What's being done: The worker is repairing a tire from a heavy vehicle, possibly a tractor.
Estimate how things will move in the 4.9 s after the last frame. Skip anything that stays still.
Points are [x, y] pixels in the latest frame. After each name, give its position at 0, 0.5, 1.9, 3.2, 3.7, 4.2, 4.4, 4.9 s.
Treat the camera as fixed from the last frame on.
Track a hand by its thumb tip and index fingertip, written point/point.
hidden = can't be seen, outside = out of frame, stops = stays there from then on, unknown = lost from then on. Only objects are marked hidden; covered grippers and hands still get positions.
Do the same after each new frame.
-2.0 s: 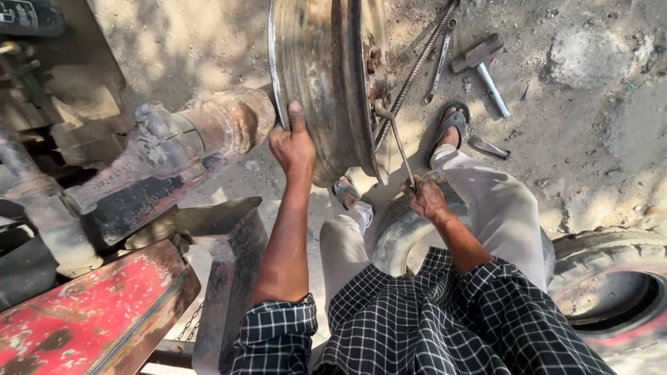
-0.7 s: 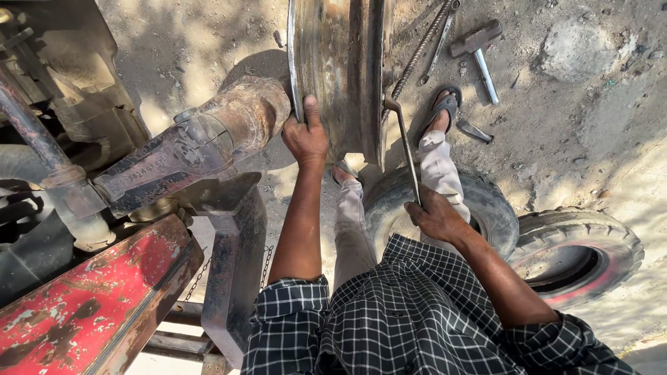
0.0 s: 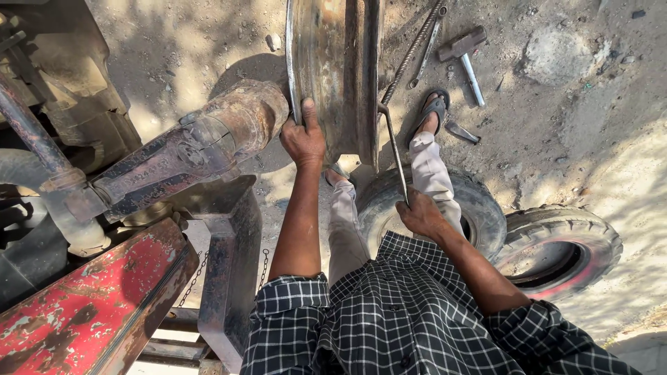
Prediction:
rusty steel wheel rim: [335, 71] [336, 64] [359, 53] [351, 65] [349, 53] [378, 53] [403, 37] [413, 38]
long offset ring wrench: [396, 154] [390, 152] [444, 146] [415, 138] [408, 138] [433, 125] [442, 126] [442, 126]
left hand: [311, 101]/[311, 119] [314, 105]/[315, 126] [321, 125]/[321, 125] [322, 113]/[321, 125] [321, 128]/[319, 136] [357, 115]/[324, 110] [421, 107]/[369, 80] [428, 63]/[390, 51]
right hand: [400, 202]/[404, 197] [400, 198]/[404, 203] [427, 188]/[427, 184] [420, 193]/[424, 190] [409, 186]/[414, 194] [442, 162]/[444, 149] [490, 139]/[479, 137] [491, 154]/[489, 159]

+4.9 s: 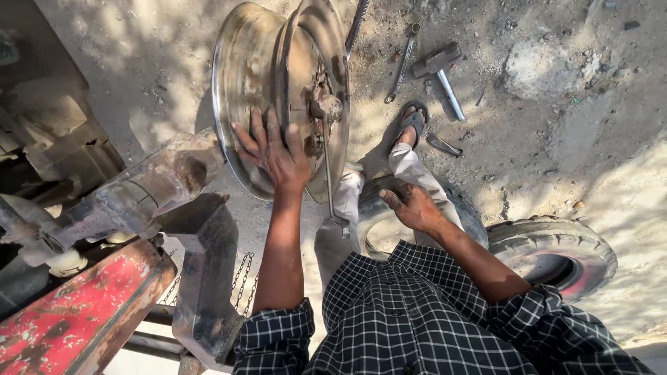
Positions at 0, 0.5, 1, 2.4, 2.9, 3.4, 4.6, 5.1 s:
rusty steel wheel rim: [283, 102] [274, 106] [297, 115] [289, 145] [287, 162] [295, 164] [288, 191] [289, 201]
ribbed rebar pry bar: [356, 23] [356, 23] [356, 23] outside outside outside [352, 102] [352, 101]
left hand: [292, 127]/[271, 111] [284, 117]/[262, 102] [285, 123]/[264, 108] [263, 146]/[263, 151] [255, 149]/[256, 153] [256, 169]/[255, 166] [264, 186]/[258, 181] [271, 193]/[263, 189]
right hand: [381, 193]/[391, 193] [387, 154]/[392, 143] [361, 69]/[363, 57] [351, 18]/[346, 12] [349, 6]/[345, 2] outside [332, 161]/[320, 139] [330, 157]/[331, 137]

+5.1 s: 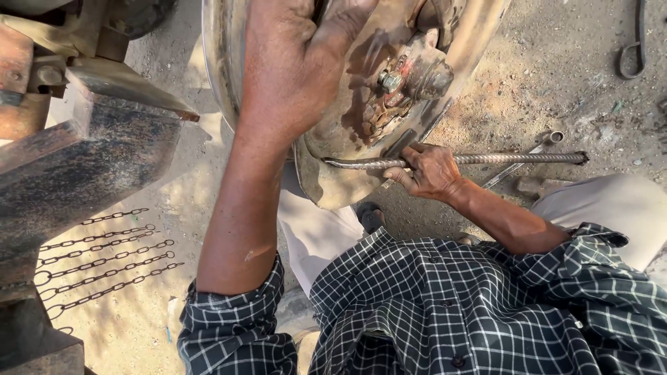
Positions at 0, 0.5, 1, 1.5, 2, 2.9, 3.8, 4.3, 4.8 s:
rusty steel wheel rim: [360, 68] [373, 70] [432, 37] [435, 38] [418, 15] outside outside outside outside
long offset ring wrench: outside outside outside outside outside outside outside outside [495, 77]
ribbed rebar pry bar: [459, 159] [463, 162] [467, 149] [492, 152] [528, 139] stops
left hand: outside outside outside [407, 15]/outside outside outside outside outside outside
right hand: [387, 175]/[408, 161] [389, 175]/[405, 158] [403, 157]/[420, 137] [412, 162]/[427, 142] outside unknown

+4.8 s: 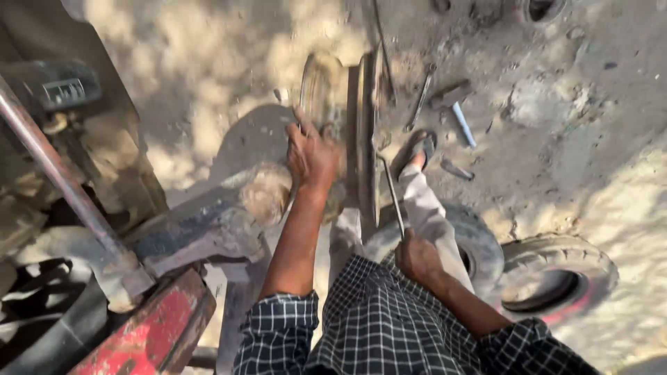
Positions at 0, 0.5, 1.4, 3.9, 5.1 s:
rusty steel wheel rim: [342, 133] [347, 136] [341, 138] [375, 127] [374, 132]
ribbed rebar pry bar: [382, 47] [382, 47] [382, 47] [415, 81] [405, 146]
left hand: [329, 127]/[294, 105] [328, 198]/[307, 171] [346, 169]/[328, 152] [386, 167]/[356, 162] [375, 160]/[350, 146]
right hand: [402, 234]/[405, 233] [392, 239]/[400, 236] [389, 242]/[394, 233] [393, 105]/[396, 105] [376, 161]/[382, 158]

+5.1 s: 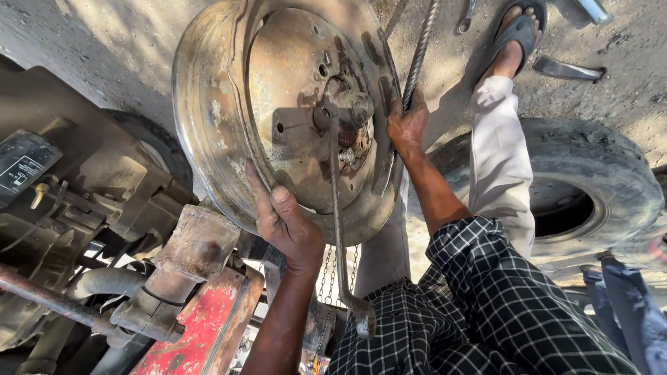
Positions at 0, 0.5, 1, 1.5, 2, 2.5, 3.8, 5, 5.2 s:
rusty steel wheel rim: [290, 117] [309, 128] [335, 139] [371, 132] [390, 109] [363, 122] [328, 127] [261, 204] [220, 247]
long offset ring wrench: [337, 208] [337, 208] [337, 208] [337, 208] [337, 208] [337, 208] [337, 208] [337, 208] [307, 220]
ribbed rebar pry bar: [413, 78] [411, 81] [426, 100] [435, 95] [407, 75] [397, 76] [429, 56] [414, 86] [414, 86]
left hand: [277, 191]/[245, 166] [278, 191]/[247, 166] [284, 196]/[260, 165] [289, 188]/[265, 161] [302, 179]/[276, 155] [291, 181]/[261, 163] [300, 185]/[265, 164] [282, 187]/[249, 158] [252, 253]/[232, 228]
right hand: [398, 97]/[412, 83] [398, 94]/[401, 84] [413, 103]/[431, 90] [408, 114]/[424, 103] [388, 105]/[414, 90] [376, 99]/[406, 85] [407, 81]/[417, 80] [368, 255]/[375, 198] [284, 316]/[306, 273]

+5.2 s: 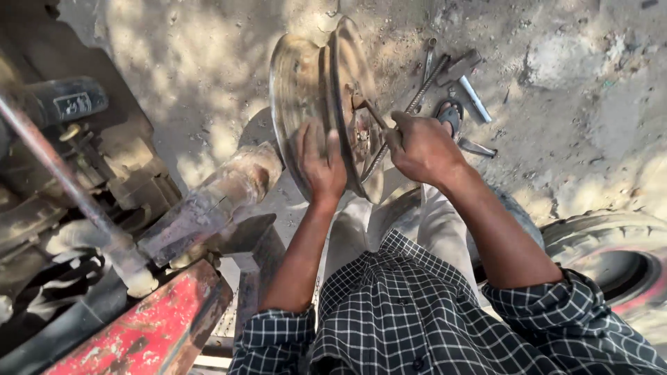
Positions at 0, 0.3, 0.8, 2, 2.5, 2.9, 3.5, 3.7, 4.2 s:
rusty steel wheel rim: [326, 112] [312, 117] [313, 124] [284, 164] stops
long offset ring wrench: [377, 117] [359, 122] [359, 149] [329, 172] [316, 194] [183, 359] hidden hidden hidden
left hand: [335, 133]/[318, 120] [296, 178]/[280, 184] [293, 167]/[293, 166] [279, 258]/[265, 227] [278, 279]/[251, 243] outside/[149, 372] outside outside outside
right hand: [388, 128]/[396, 118] [368, 141]/[384, 148] [380, 186]/[382, 174] [367, 202]/[375, 177] [360, 200]/[367, 180] [334, 239]/[338, 204] outside outside outside

